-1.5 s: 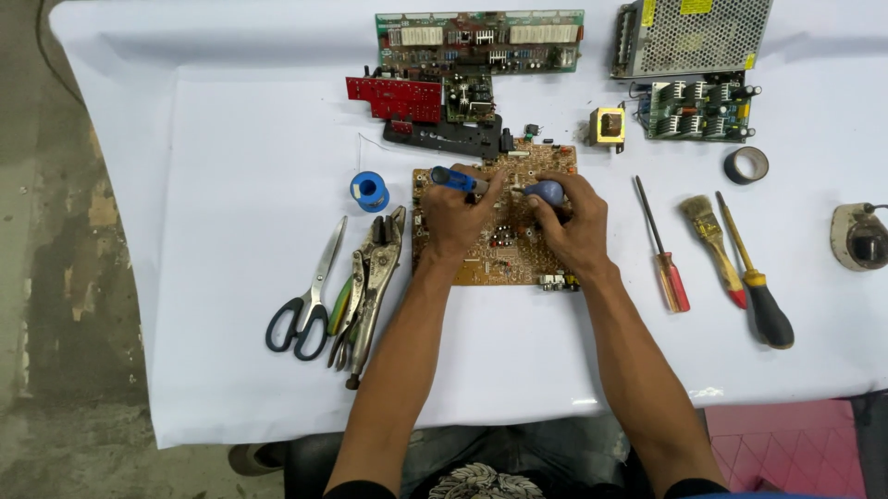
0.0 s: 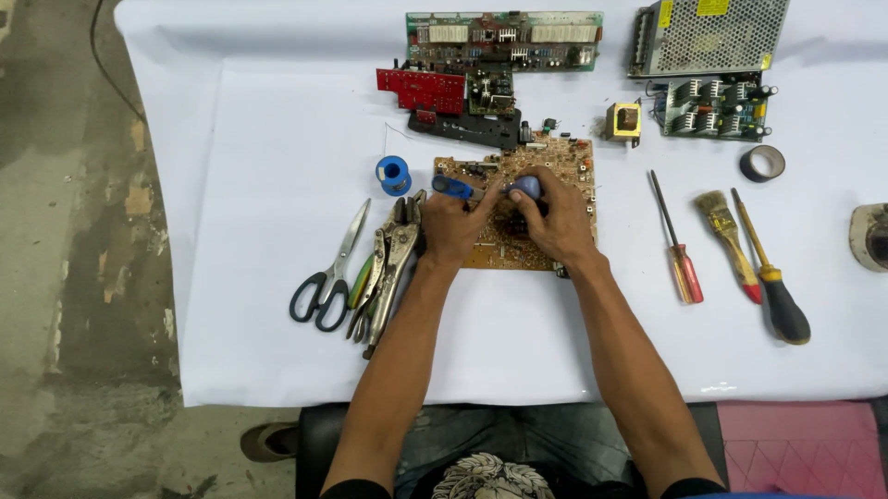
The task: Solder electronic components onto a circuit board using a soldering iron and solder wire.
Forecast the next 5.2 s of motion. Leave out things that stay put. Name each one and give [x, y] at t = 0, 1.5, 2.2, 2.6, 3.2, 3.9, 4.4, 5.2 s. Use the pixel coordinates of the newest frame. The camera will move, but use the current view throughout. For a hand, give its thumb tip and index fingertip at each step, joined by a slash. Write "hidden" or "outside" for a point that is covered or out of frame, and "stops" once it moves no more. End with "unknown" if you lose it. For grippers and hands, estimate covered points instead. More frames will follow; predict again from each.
screwdriver with rounded purple-blue handle: [522, 187] [535, 186] [530, 184] [531, 183] [547, 186] [544, 188] [541, 185] [552, 184]
right hand: [511, 195]/[516, 179] [524, 189]/[528, 175] [524, 187]/[527, 173] [523, 188]/[528, 170] [538, 186]/[542, 175] [531, 192]/[534, 180] [533, 191]/[536, 173] [542, 188]/[550, 170]

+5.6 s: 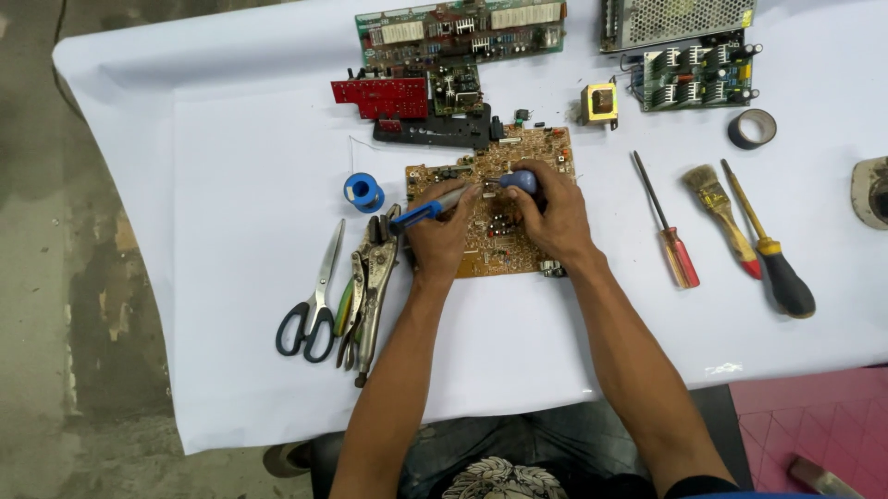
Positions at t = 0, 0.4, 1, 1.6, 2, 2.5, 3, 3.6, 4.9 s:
slim blue-handled tool with black end cap: [429, 211] [421, 207] [416, 181] [427, 186] [428, 188] [431, 191] [428, 195] [432, 187] [453, 204]
left hand: [483, 186]/[467, 183] [483, 186]/[465, 184] [471, 168]/[458, 172] [472, 172]/[458, 177] [472, 172]/[456, 178] [470, 174]/[455, 177] [469, 172]/[455, 175] [475, 175]/[458, 182] [467, 176]/[460, 172]
right hand: [507, 190]/[513, 168] [509, 188]/[517, 165] [506, 188]/[514, 166] [502, 191]/[506, 174] [505, 190]/[507, 172] [504, 190]/[509, 171] [503, 195]/[509, 178] [508, 181]/[512, 162] [502, 169]/[508, 153]

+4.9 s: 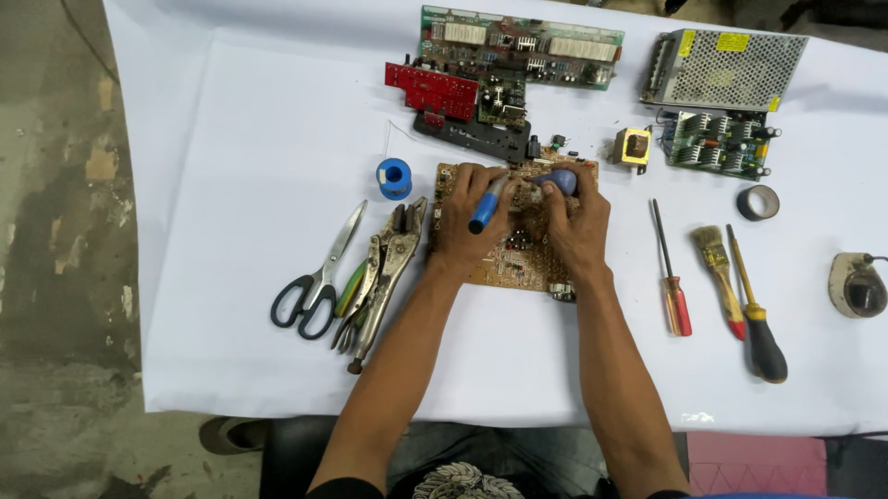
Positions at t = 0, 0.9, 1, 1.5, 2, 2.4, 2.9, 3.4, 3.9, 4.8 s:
slim blue-handled tool with black end cap: [488, 205] [479, 157] [470, 169] [481, 164] [485, 170] [483, 174] [492, 188] [486, 174] [487, 179] [484, 189]
screwdriver with rounded purple-blue handle: [555, 180] [564, 187] [571, 191] [557, 198] [554, 197] [562, 194] [569, 200] [567, 208] [563, 201] [563, 200]
right hand: [546, 182]/[555, 167] [549, 190]/[557, 174] [557, 195]/[568, 177] [544, 202]/[551, 186] [543, 202]/[553, 186] [548, 198]/[562, 181] [556, 203]/[566, 190] [557, 209]/[562, 199] [553, 204]/[563, 190] [554, 204]/[561, 189]

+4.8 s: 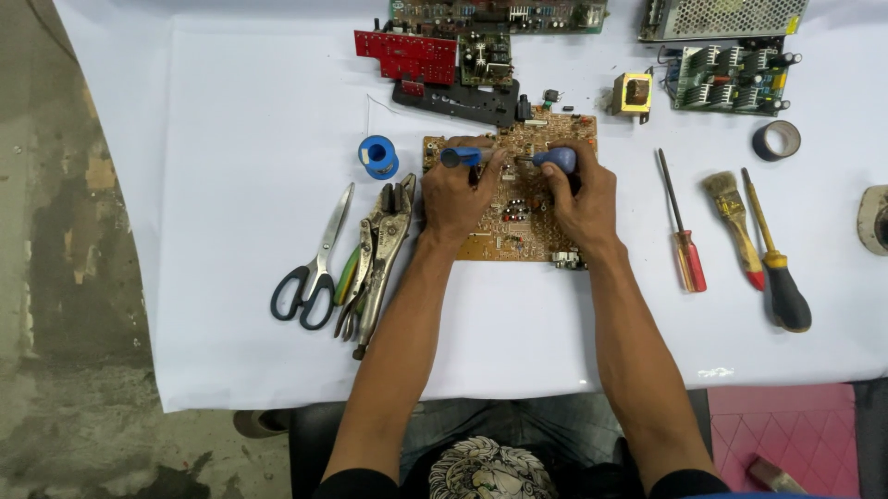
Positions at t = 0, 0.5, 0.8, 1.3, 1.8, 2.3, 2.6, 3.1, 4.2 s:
slim blue-handled tool with black end cap: [469, 157] [467, 145] [470, 148] [472, 151] [468, 149] [467, 149] [464, 146] [472, 157] [491, 182]
screwdriver with rounded purple-blue handle: [554, 159] [551, 161] [559, 157] [559, 155] [543, 160] [547, 161] [544, 166] [552, 163] [582, 179]
left hand: [504, 152]/[491, 148] [505, 152]/[491, 151] [504, 153]/[491, 151] [504, 153]/[489, 151] [504, 158]/[490, 152] [502, 154]/[488, 149] [501, 153]/[488, 149] [506, 160]/[495, 158] [531, 192]/[517, 187]
right hand: [544, 164]/[551, 148] [534, 168]/[540, 151] [549, 162]/[556, 145] [546, 158]/[557, 141] [529, 174]/[538, 148] [535, 169]/[544, 148] [529, 171]/[535, 153] [539, 169]/[546, 152] [567, 183]/[571, 175]

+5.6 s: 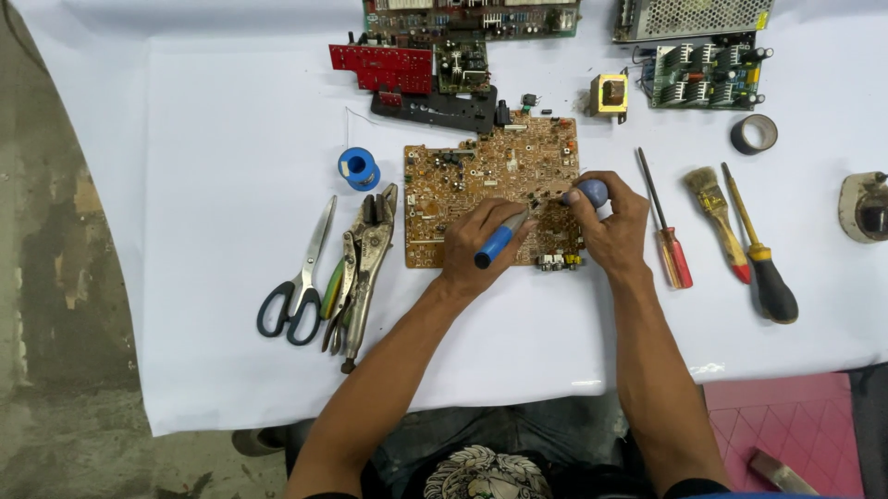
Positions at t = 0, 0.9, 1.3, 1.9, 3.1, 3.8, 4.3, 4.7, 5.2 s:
slim blue-handled tool with black end cap: [499, 240] [506, 242] [505, 243] [507, 247] [512, 250] [515, 253] [480, 214] [482, 219] [478, 222]
screwdriver with rounded purple-blue handle: [586, 194] [585, 200] [587, 192] [573, 181] [575, 199] [572, 206] [534, 178] stops
left hand: [530, 221]/[524, 210] [542, 225]/[534, 213] [544, 224]/[533, 216] [540, 230]/[535, 217] [538, 229]/[533, 217] [540, 231]/[532, 220] [498, 195]/[487, 194] stops
right hand: [571, 189]/[576, 183] [564, 198]/[575, 187] [570, 191]/[580, 177] [559, 183]/[571, 165] [561, 198]/[569, 187] [554, 203]/[561, 192] [518, 178]/[523, 164] [521, 181]/[529, 161] [519, 188]/[527, 166]

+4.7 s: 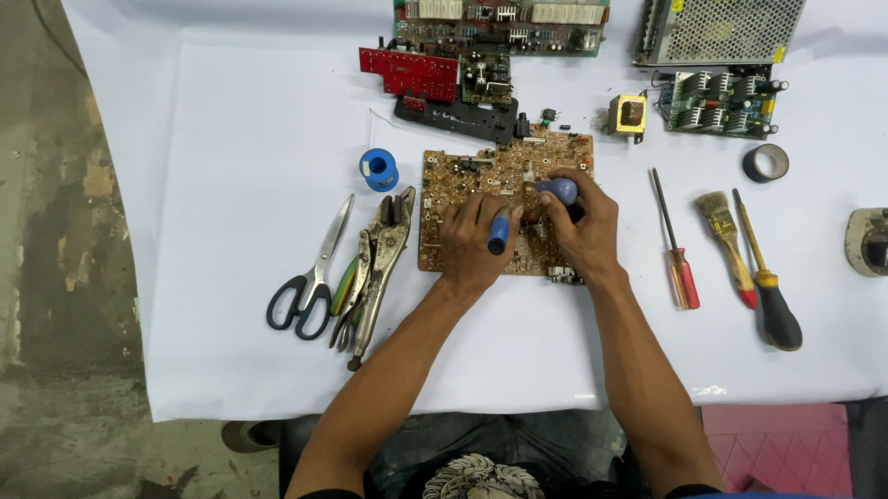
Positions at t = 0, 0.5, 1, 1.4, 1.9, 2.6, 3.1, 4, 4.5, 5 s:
slim blue-handled tool with black end cap: [499, 227] [495, 230] [494, 233] [488, 228] [489, 224] [493, 226] [489, 225] [476, 219] stops
screwdriver with rounded purple-blue handle: [558, 190] [556, 194] [546, 196] [549, 199] [556, 196] [536, 184] [544, 185] stops
left hand: [521, 209]/[507, 207] [522, 208]/[507, 202] [523, 209]/[510, 205] [514, 200]/[500, 196] [513, 199]/[500, 200] [516, 201]/[504, 200] [518, 201]/[507, 202] [501, 191]/[491, 189] [506, 193]/[497, 193] [511, 193]/[500, 192]

